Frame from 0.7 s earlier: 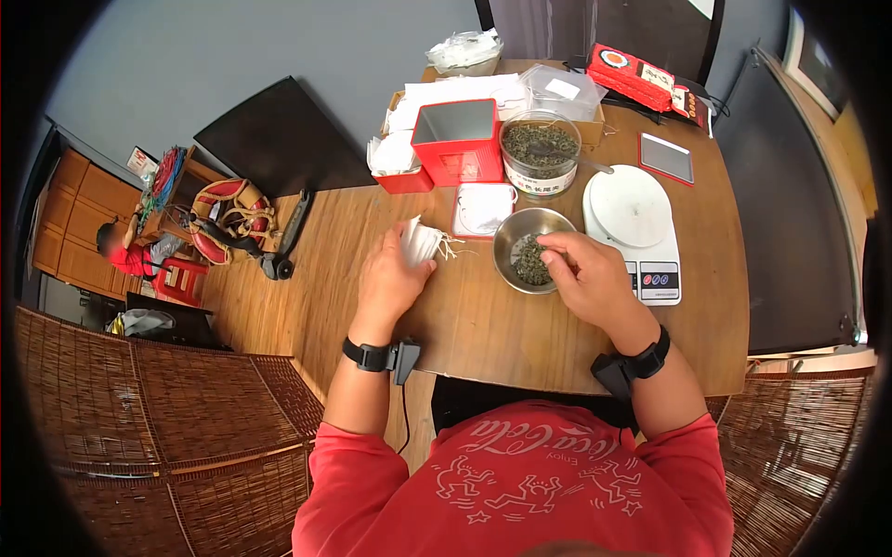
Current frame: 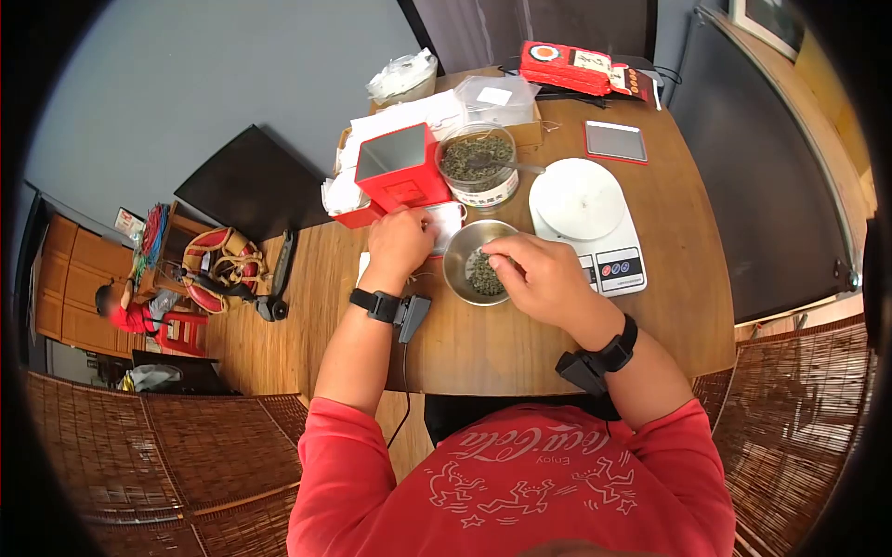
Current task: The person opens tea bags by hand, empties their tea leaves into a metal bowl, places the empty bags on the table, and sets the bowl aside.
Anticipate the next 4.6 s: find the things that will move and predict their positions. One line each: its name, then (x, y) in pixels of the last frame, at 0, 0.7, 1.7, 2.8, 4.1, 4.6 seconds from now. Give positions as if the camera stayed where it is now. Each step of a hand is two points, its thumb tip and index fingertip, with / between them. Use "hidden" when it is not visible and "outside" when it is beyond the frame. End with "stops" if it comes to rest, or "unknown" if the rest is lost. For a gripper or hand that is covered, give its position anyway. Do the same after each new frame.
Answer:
white drawstring tea bag: (440, 221) (478, 238) (477, 245) stops
left hand: (432, 229)/(426, 223) (459, 254)/(454, 245) (460, 243)/(461, 235) (464, 248)/(465, 239) (461, 251)/(462, 242) (454, 249)/(466, 249)
right hand: (495, 261)/(491, 248) (496, 255)/(500, 239) (501, 245)/(506, 240) (507, 240)/(511, 236) (501, 250)/(500, 245) (502, 249)/(502, 242)

